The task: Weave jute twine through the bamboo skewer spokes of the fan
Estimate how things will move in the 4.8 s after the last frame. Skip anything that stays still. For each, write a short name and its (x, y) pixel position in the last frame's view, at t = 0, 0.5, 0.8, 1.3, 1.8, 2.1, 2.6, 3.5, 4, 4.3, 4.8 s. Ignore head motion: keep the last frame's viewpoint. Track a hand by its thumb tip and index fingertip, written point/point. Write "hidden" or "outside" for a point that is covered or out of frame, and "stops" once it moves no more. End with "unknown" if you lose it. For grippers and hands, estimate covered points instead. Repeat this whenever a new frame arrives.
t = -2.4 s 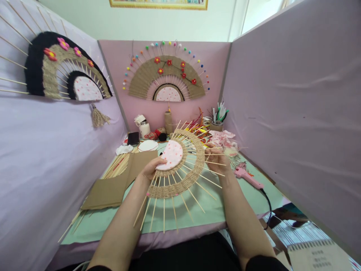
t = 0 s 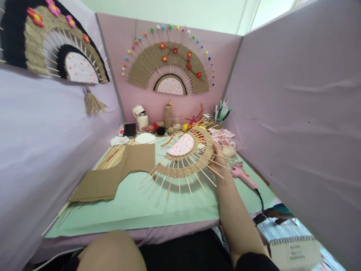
woven fan with bamboo skewer spokes: (186, 154) (186, 146) (189, 144) (174, 167) (165, 165) (163, 163) (164, 164) (167, 169) (167, 169) stops
jute twine strand with small coil: hidden hidden hidden hidden (197, 155) (200, 152) (202, 147) (199, 149) (199, 151) (205, 145) (203, 146)
right hand: (210, 141)/(205, 139) (214, 140)/(209, 138) (215, 141)/(210, 138) (195, 147)/(189, 149) (201, 148)/(196, 146) (205, 146)/(203, 142) (204, 147)/(207, 141) (199, 148)/(200, 151) (200, 149)/(203, 153) (207, 147)/(206, 147) (203, 146)/(202, 149)

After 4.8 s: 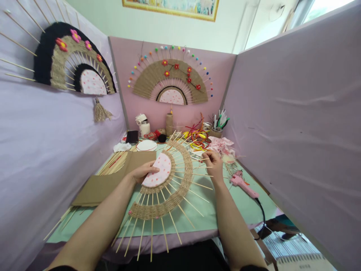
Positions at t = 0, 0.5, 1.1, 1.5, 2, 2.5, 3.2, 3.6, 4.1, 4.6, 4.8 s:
woven fan with bamboo skewer spokes: (167, 179) (159, 173) (160, 177) (160, 179) (163, 181) (164, 184) (163, 193) (165, 196) (166, 197) stops
jute twine strand with small coil: (203, 154) (186, 143) (191, 145) (196, 144) (190, 145) (204, 158) stops
left hand: (160, 172)/(164, 165) (152, 161)/(155, 160) (154, 163)/(157, 163) (155, 164)/(158, 164) (156, 168)/(161, 166) (157, 166)/(163, 164) (162, 163)/(168, 162) (165, 165)/(171, 165) (166, 166)/(173, 165) (167, 165)/(173, 164) (167, 160)/(174, 162)
right hand: (203, 154)/(202, 156) (183, 142)/(184, 144) (191, 144)/(189, 144) (197, 142)/(194, 141) (189, 144)/(188, 146) (180, 149)/(181, 151) (188, 146)/(185, 146) (192, 143)/(190, 143) (189, 143)/(187, 145) (178, 153)/(178, 156) (180, 149)/(180, 152)

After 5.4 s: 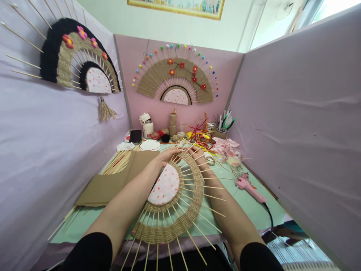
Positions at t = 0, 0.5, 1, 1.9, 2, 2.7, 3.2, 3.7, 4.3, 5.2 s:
jute twine strand with small coil: (210, 160) (190, 139) (184, 136) (201, 156) (203, 158) (184, 143) (181, 136) (186, 144) (189, 152) (187, 155)
left hand: (183, 150)/(184, 149) (178, 150)/(181, 147) (175, 148)/(179, 145) (173, 147)/(179, 145) (173, 147)/(178, 146) (173, 148)/(176, 147) (174, 149)/(176, 149) (174, 151)/(174, 151) (171, 150)/(172, 147) (166, 148)/(167, 147)
right hand: (186, 148)/(185, 150) (188, 140)/(186, 140) (185, 135)/(184, 136) unknown

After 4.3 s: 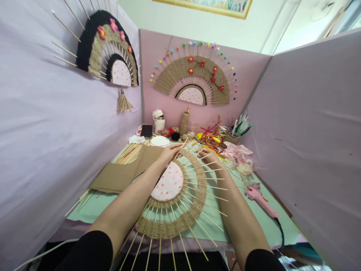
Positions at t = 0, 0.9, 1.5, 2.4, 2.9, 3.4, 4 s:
jute twine strand with small coil: (199, 153) (197, 155) (199, 154) (200, 144) (203, 148) (198, 154) (195, 158)
right hand: (197, 151)/(197, 153) (197, 155)/(197, 156) (199, 153)/(200, 154) (203, 144)/(203, 141) (205, 148)/(203, 146) (198, 156)/(195, 154) (198, 162)/(195, 159)

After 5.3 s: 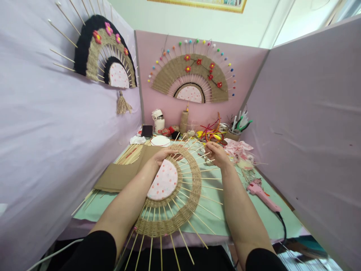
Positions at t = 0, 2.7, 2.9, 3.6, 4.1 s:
woven fan with bamboo skewer spokes: (174, 188) (169, 181) (169, 181) (168, 180) hidden
jute twine strand with small coil: (205, 146) (207, 167) (204, 167) (203, 169) (201, 168)
left hand: (178, 152)/(182, 146) (157, 139)/(173, 140) (158, 139)/(173, 140) (157, 139)/(171, 137) unknown
right hand: (207, 144)/(207, 146) (205, 144)/(205, 149) (205, 142)/(205, 145) (204, 146)/(206, 150) (195, 163)/(198, 164)

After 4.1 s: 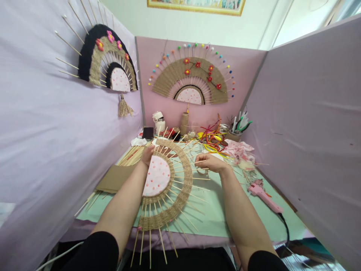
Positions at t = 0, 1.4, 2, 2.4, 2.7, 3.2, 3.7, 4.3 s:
right hand: (195, 164)/(198, 165) (208, 150)/(206, 147) (210, 145)/(208, 144) (207, 146)/(205, 144) (200, 153)/(197, 151) (203, 151)/(200, 148) (208, 148)/(205, 150) (213, 144)/(214, 147)

